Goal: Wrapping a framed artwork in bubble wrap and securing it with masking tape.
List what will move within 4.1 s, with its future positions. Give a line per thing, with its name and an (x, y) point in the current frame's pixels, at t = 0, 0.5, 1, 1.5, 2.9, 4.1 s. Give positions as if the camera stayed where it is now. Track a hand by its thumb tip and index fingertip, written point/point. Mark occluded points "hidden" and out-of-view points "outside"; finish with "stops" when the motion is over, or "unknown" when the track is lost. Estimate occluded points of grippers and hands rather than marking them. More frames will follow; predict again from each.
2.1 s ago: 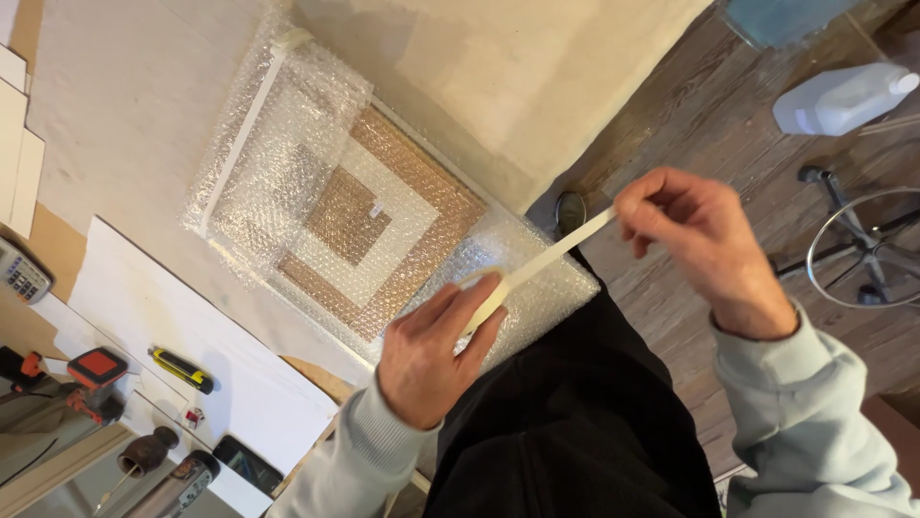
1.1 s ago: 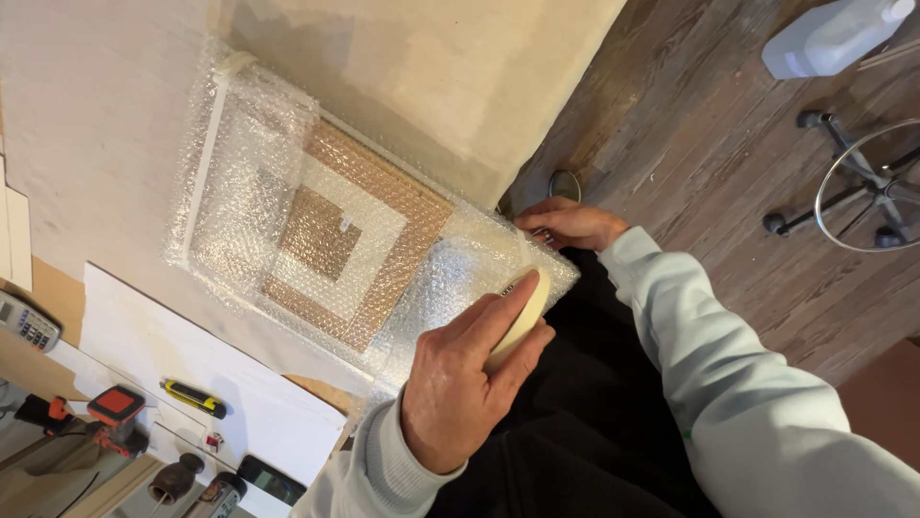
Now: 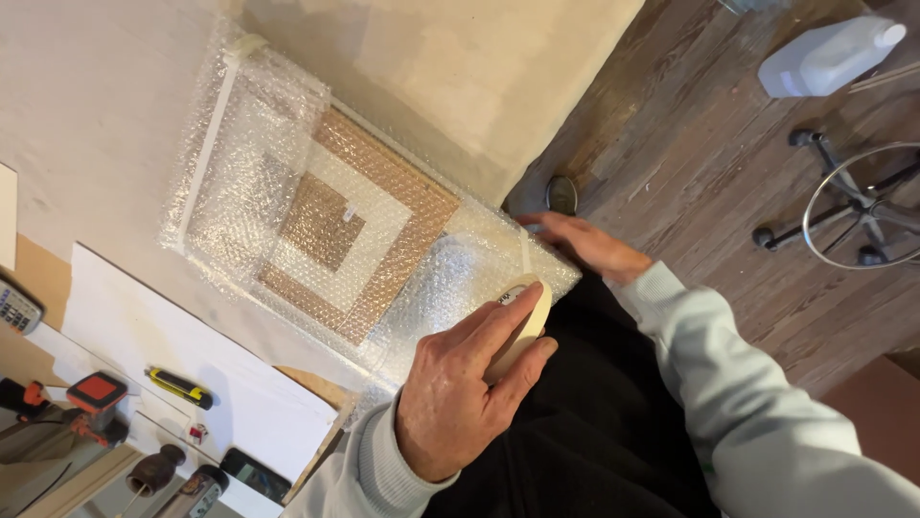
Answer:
roll of masking tape: (516, 327) (517, 319) (567, 304) (595, 314) (440, 339) (440, 345)
bubble-wrapped framed artwork: (349, 233) (349, 233) (349, 233) (349, 233) (360, 211) (366, 231)
left hand: (549, 347)/(533, 286) (554, 355)/(525, 316) (499, 231)/(479, 181) (510, 181)/(501, 180) (396, 385)/(344, 345) (367, 374)/(366, 366)
right hand: (548, 217)/(519, 226) (550, 299)/(538, 252) (565, 256)/(569, 224) (582, 264)/(587, 235) (438, 321)/(446, 298) (438, 333)/(448, 307)

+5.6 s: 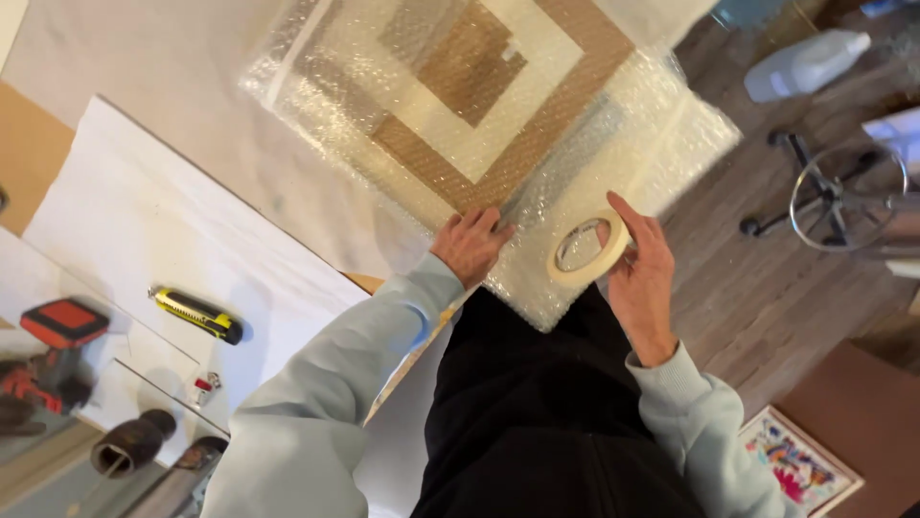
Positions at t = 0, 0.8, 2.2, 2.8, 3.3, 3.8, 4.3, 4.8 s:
roll of masking tape: (586, 248) (575, 261) (458, 333) (459, 315) (464, 313) hidden hidden hidden
bubble-wrapped framed artwork: (489, 108) (486, 107) (480, 153) (472, 150) (471, 135) (472, 107) (498, 67) (516, 96)
left hand: (494, 245)/(512, 228) (487, 248)/(509, 232) (476, 237)/(486, 220) (479, 232)/(491, 211) (482, 225)/(496, 200) (472, 208)/(496, 180) (489, 214)/(483, 187) (521, 233)/(509, 222)
right hand: (601, 228)/(610, 195) (623, 242)/(635, 208) (480, 303)/(470, 305) (473, 296)/(460, 301) (471, 292)/(460, 294) (493, 278)/(500, 260) (535, 240)/(536, 223) (597, 232)/(591, 218)

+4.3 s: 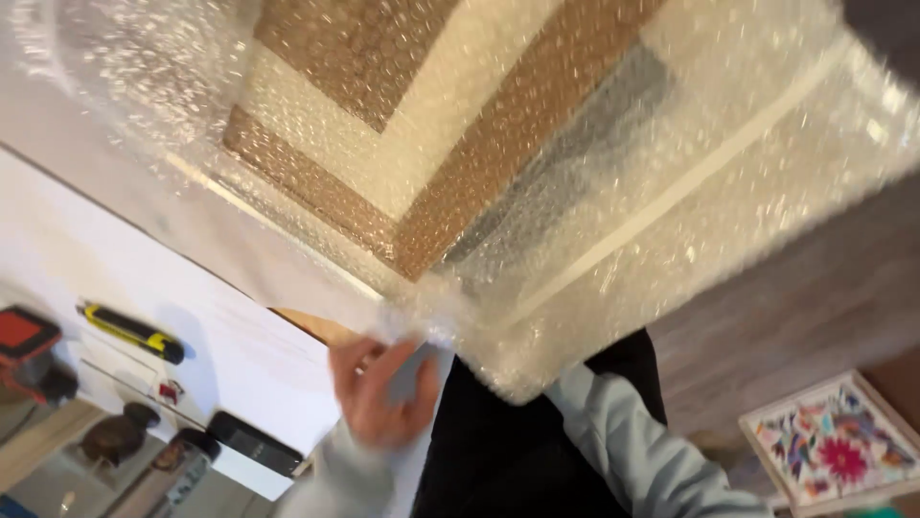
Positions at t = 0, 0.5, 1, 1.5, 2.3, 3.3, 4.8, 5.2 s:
bubble-wrapped framed artwork: (453, 137) (514, 118) (505, 106) (518, 68) (423, 122) (406, 130) (480, 74) (480, 60)
left hand: (423, 354)/(406, 341) (495, 318)/(487, 291) (479, 301)/(482, 294) (497, 290)/(499, 283) (448, 326)/(456, 318) (423, 341)/(428, 338) (478, 287)/(482, 283) (481, 277)/(486, 274)
right hand: (530, 289)/(535, 268) (612, 282)/(607, 262) (620, 274)/(612, 257) (641, 232)/(630, 219) (773, 94)/(755, 93) (803, 69)/(782, 78) outside outside

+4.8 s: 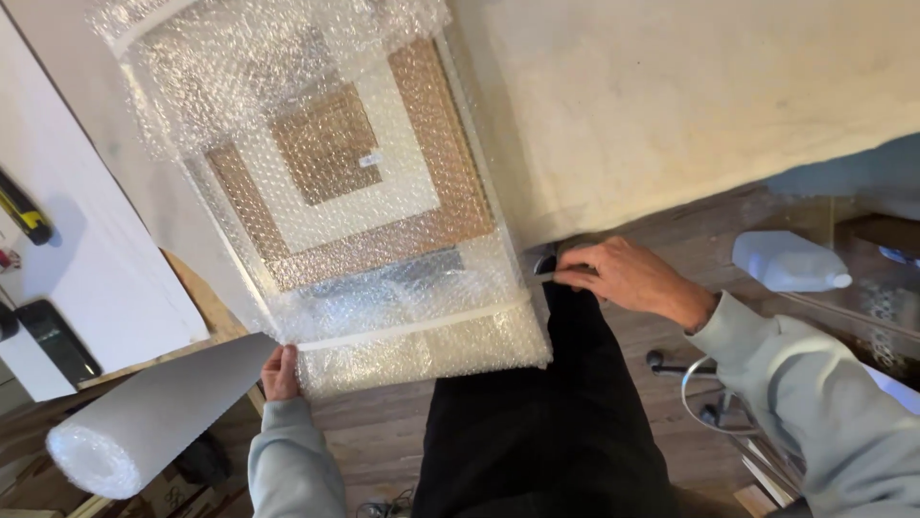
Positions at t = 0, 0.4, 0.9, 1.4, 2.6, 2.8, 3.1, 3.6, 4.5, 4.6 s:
roll of masking tape: (561, 265) (570, 261) (572, 281) (579, 271) (665, 179) (645, 127) (650, 146) stops
left hand: (288, 348)/(295, 346) (294, 341)/(301, 339) (297, 334)/(274, 319) (552, 271)/(555, 261) (550, 276)/(553, 276) (544, 277)/(546, 274) (551, 273)/(553, 274) (557, 280)/(555, 277) (540, 283)/(540, 273) (538, 285)/(541, 276)
right hand: (559, 278)/(564, 277) (555, 282)/(561, 273) (551, 292)/(554, 281) (549, 287)/(559, 271) (610, 217)/(612, 203) (596, 177)/(597, 156) (601, 200)/(607, 148) (551, 280)/(553, 275) (522, 337)/(532, 316) (510, 350)/(523, 316)

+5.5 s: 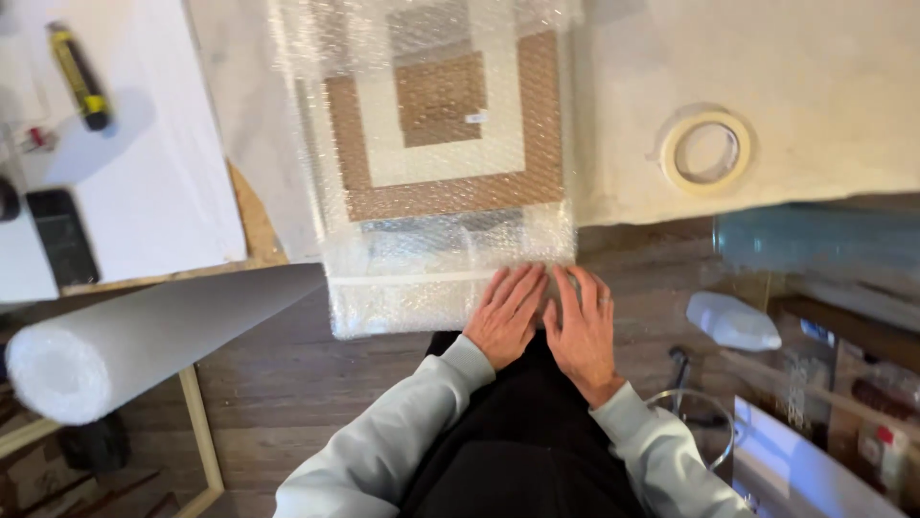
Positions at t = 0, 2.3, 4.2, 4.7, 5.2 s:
bubble-wrapped framed artwork: (441, 147) (497, 31) hidden hidden hidden
black smartphone: (62, 237) (62, 237) (62, 237) (62, 237) (47, 256)
left hand: (532, 316)/(543, 278) (366, 98)/(363, 112) outside (135, 257)/(68, 278) (113, 256)/(73, 251)

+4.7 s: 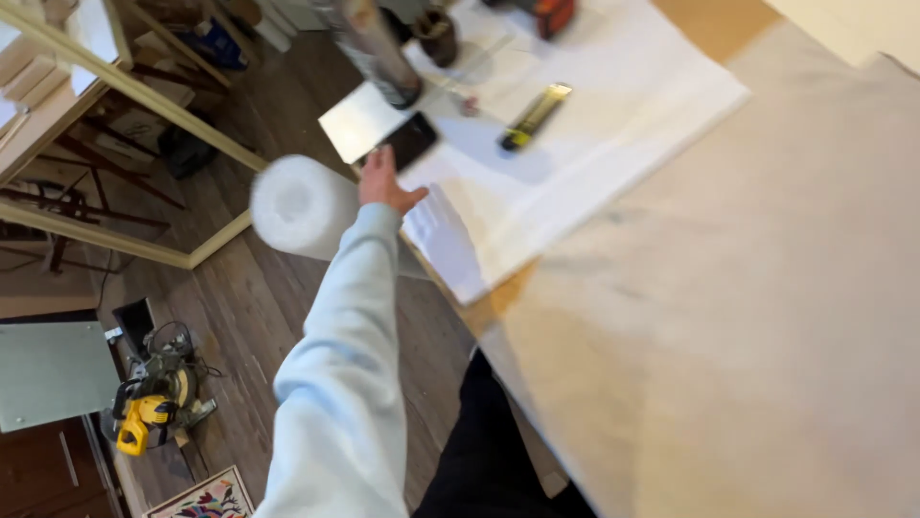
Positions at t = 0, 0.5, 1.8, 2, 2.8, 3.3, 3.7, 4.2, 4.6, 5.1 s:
black smartphone: (404, 144) (425, 142) (507, 269) (507, 260) (507, 266) (509, 272) (510, 276) (511, 278) stops
left hand: (429, 190)/(389, 143) (421, 167)/(410, 128) (454, 288)/(501, 220) (461, 282)/(499, 215) (435, 272)/(486, 224) (428, 274)/(483, 227) (425, 279)/(483, 229) stops

